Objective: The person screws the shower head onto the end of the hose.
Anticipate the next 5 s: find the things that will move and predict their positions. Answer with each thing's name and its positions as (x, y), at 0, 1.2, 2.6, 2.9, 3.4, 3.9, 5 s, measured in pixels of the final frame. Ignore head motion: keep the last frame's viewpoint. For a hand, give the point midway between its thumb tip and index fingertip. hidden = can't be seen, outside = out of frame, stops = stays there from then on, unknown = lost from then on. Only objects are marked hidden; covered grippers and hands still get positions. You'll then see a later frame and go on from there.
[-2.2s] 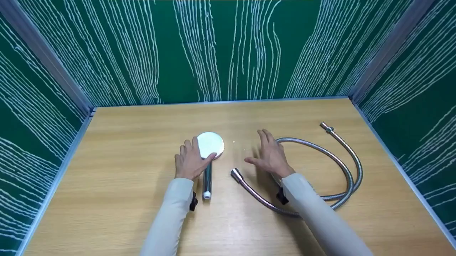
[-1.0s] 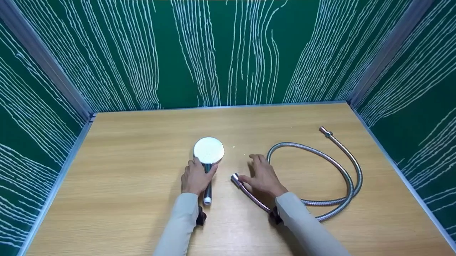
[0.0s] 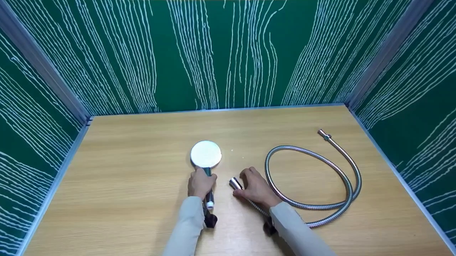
chrome shower head with white face: (207, 163) (207, 161) (204, 156) (201, 158) (193, 158) (190, 159) (190, 162)
left hand: (217, 172) (225, 167) (219, 161) (213, 161) (209, 161) (208, 161) (213, 163)

